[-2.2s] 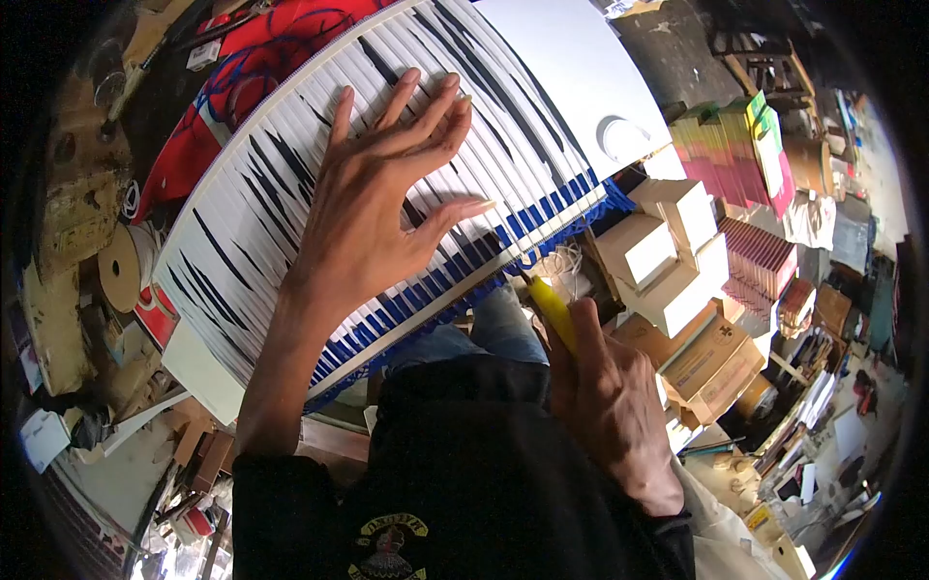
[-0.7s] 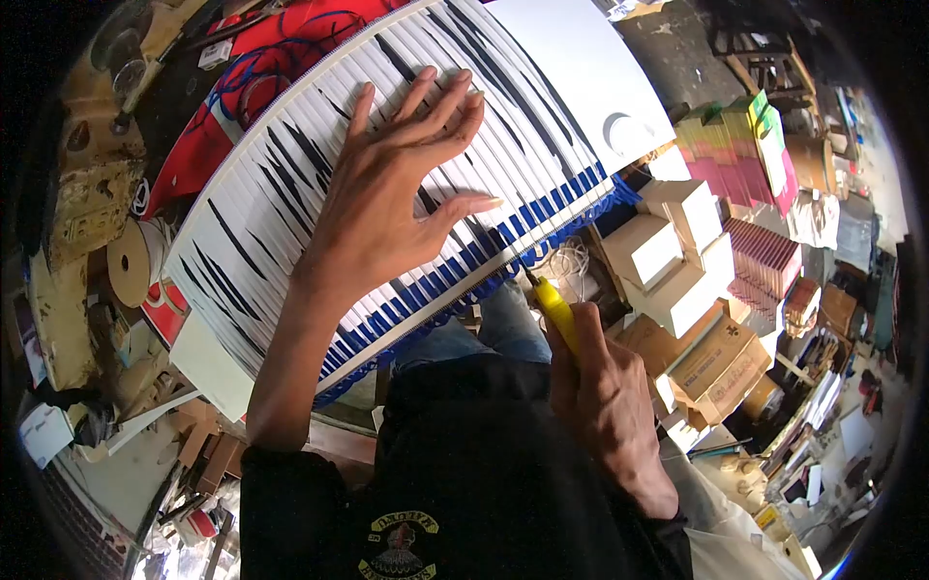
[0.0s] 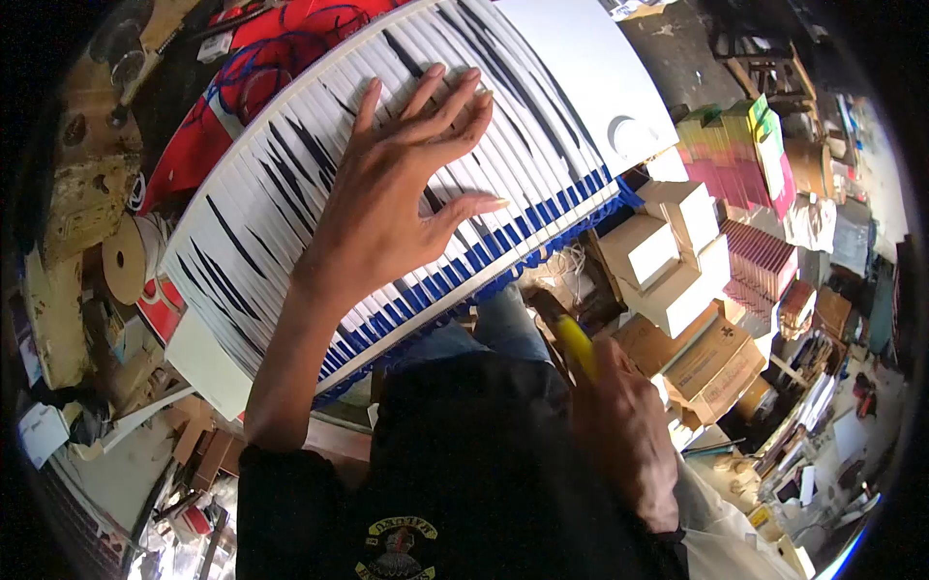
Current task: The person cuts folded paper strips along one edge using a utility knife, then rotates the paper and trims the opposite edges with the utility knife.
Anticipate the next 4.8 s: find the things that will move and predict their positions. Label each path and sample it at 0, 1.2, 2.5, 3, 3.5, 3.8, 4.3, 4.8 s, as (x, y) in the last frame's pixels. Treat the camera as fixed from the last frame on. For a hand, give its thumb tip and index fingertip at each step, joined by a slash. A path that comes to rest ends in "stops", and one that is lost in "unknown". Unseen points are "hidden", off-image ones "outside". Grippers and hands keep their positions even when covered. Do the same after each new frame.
yellow utility knife: (575, 342) (566, 355) (555, 337) (730, 345) (529, 319) (527, 320) (525, 321) (558, 365)
left hand: (476, 194)/(488, 103) (468, 199)/(484, 107) (459, 214)/(485, 118) (443, 218)/(486, 113) (438, 189)/(454, 114) (445, 226)/(432, 135) stops
right hand: (574, 374)/(587, 350) (553, 382)/(580, 372) (546, 366)/(559, 343) (693, 378)/(715, 356) (525, 356)/(537, 321) (522, 358)/(535, 323) (529, 366)/(542, 311) (537, 406)/(561, 374)

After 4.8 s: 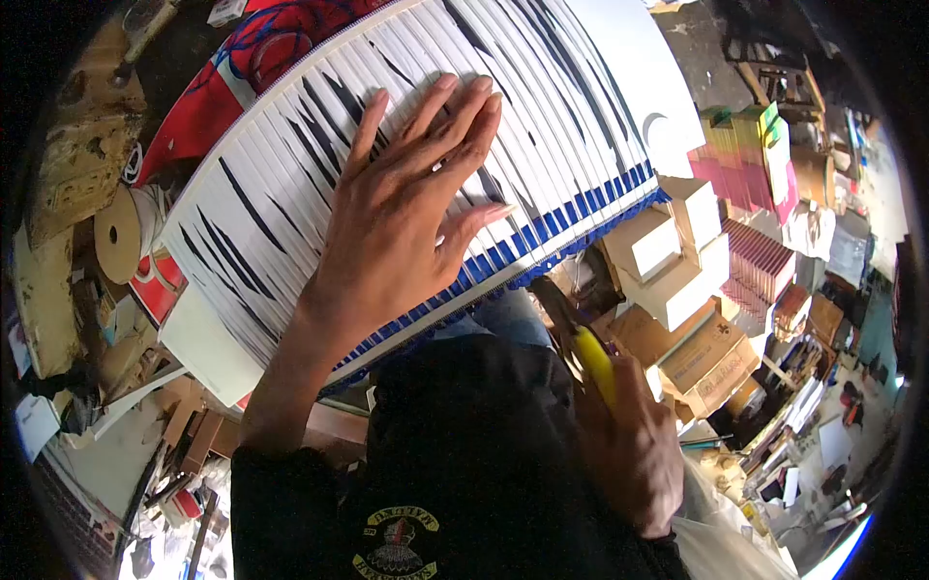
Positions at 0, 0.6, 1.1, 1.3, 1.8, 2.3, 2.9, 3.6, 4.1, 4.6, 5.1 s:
yellow utility knife: (592, 355) (558, 319) (546, 311) (601, 352) (554, 328) (549, 323) (548, 324) (539, 325) (546, 344) (554, 347) (524, 332)
right hand: (570, 396)/(595, 364) (550, 368)/(580, 297) (555, 359)/(568, 323) (576, 394)/(598, 354) (548, 379)/(571, 319) (542, 360)/(557, 328) (547, 375)/(570, 316) (535, 376)/(562, 310) (540, 379)/(561, 342) (551, 406)/(572, 343) (526, 367)/(536, 347)

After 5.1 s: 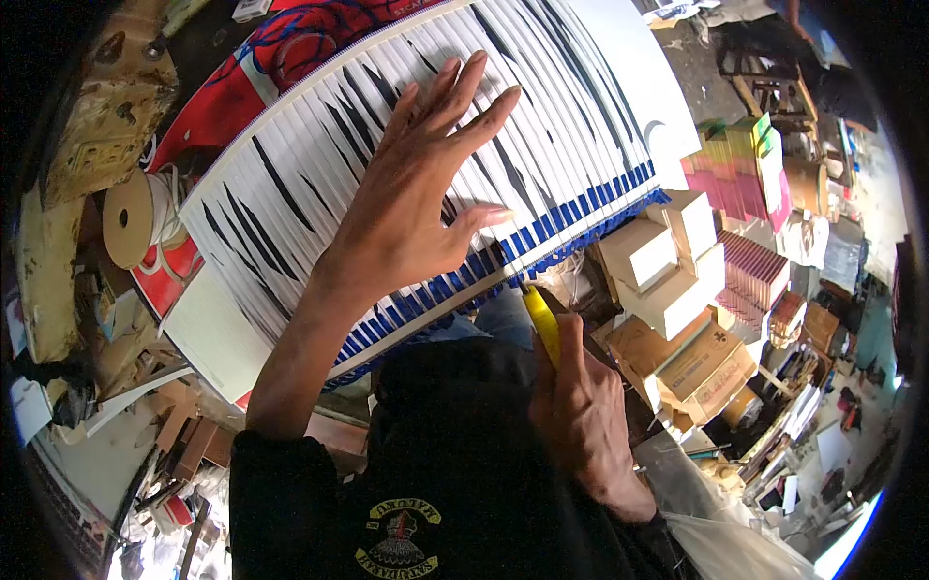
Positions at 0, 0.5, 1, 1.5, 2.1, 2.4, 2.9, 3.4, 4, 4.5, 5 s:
yellow utility knife: (541, 318) (565, 356) (536, 328) (532, 319) (553, 337) (527, 326) (524, 329) (520, 325) (538, 348) (513, 331) (542, 381)
left hand: (498, 210)/(514, 94) (494, 204)/(505, 91) (460, 228)/(450, 135) (464, 231)/(455, 138) (459, 228)/(455, 136) (457, 228)/(452, 132) (457, 229)/(449, 136) (458, 231)/(451, 139) (450, 227)/(452, 136) stops
right hand: (543, 352)/(554, 331) (562, 388)/(575, 364) (535, 361)/(542, 343) (540, 373)/(553, 329) (544, 383)/(563, 345) (521, 375)/(538, 313) (520, 371)/(530, 340) (521, 375)/(535, 334) (528, 399)/(547, 341) (511, 379)/(527, 346) (527, 412)/(544, 395)

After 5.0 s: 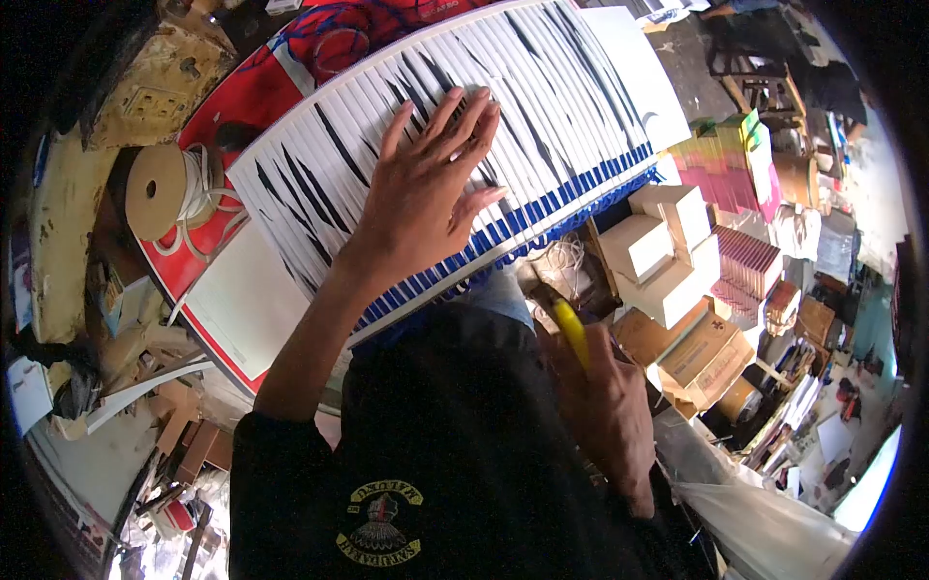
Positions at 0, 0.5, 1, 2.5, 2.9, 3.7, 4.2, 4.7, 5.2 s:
yellow utility knife: (570, 326) (537, 295) (538, 290) (526, 289) (526, 291) (523, 287) (524, 286) (524, 288) (535, 298)
right hand: (559, 356)/(573, 340) (529, 342)/(559, 276) (536, 338)/(549, 289) (520, 334)/(545, 268) (521, 334)/(539, 282) (520, 336)/(535, 280) (520, 332)/(530, 296) (520, 333)/(534, 285) (541, 342)/(549, 304)

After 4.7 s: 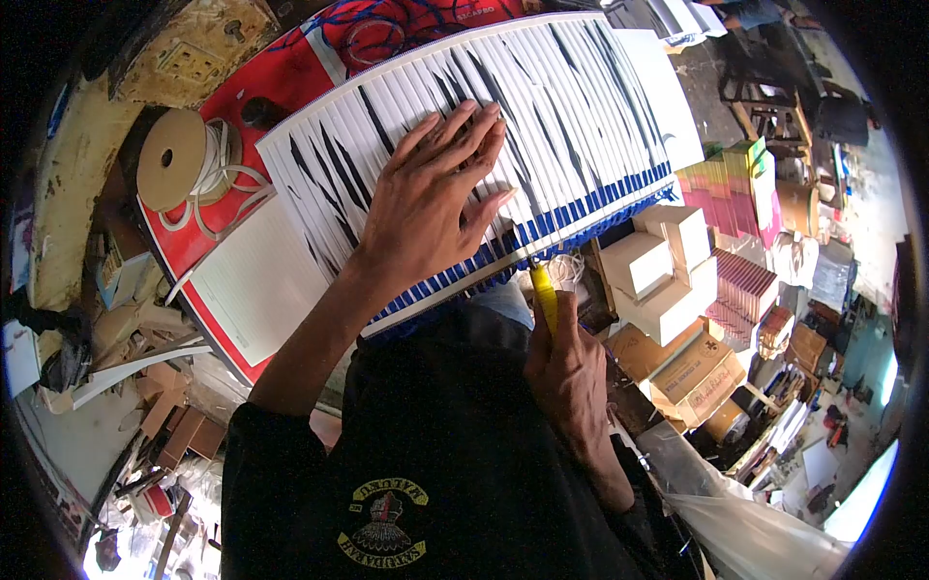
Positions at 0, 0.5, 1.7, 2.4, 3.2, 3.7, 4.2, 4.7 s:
yellow utility knife: (544, 290) (555, 300) (546, 301) (577, 333) (543, 312) (536, 306) (536, 305) (560, 344)
right hand: (537, 335)/(555, 288) (559, 344)/(569, 307) (545, 356)/(568, 288) (558, 366)/(575, 348) (537, 346)/(550, 325) (527, 339)/(541, 314) (536, 340)/(551, 314) (554, 368)/(572, 339)

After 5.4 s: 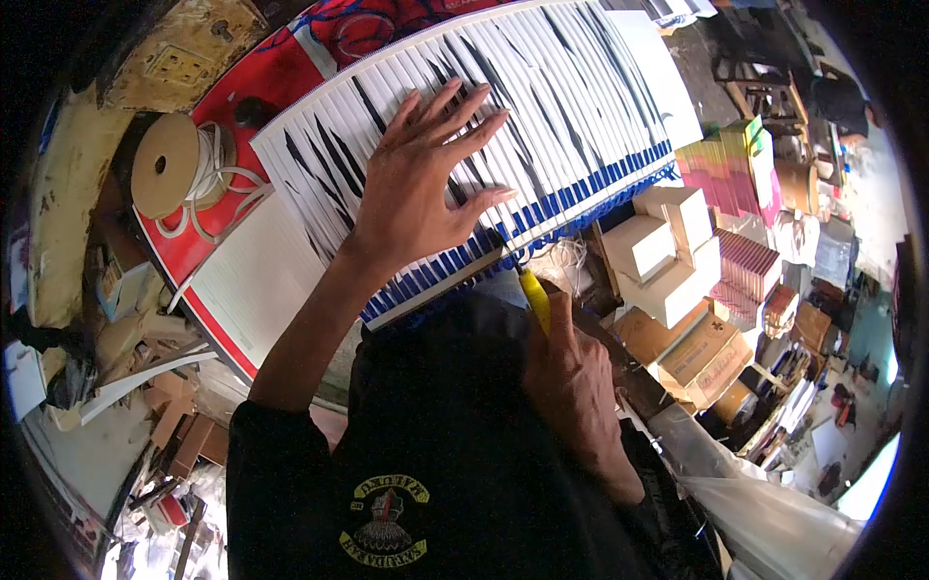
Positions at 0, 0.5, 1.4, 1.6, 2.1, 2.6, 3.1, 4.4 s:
yellow utility knife: (536, 296) (537, 301) (526, 302) (526, 300) (524, 299) (519, 304) (518, 305) (508, 309)
left hand: (502, 191)/(504, 114) (500, 189)/(499, 112) (473, 214)/(466, 161) (470, 212)/(467, 161) (468, 212)/(471, 162) (470, 216)/(468, 162) (457, 211)/(467, 162) (448, 219)/(473, 159)
right hand: (536, 329)/(547, 305) (537, 331)/(547, 309) (525, 335)/(534, 317) (523, 331)/(533, 311) (520, 332)/(531, 308) (524, 338)/(531, 311) (517, 341)/(526, 320) (508, 341)/(518, 326)

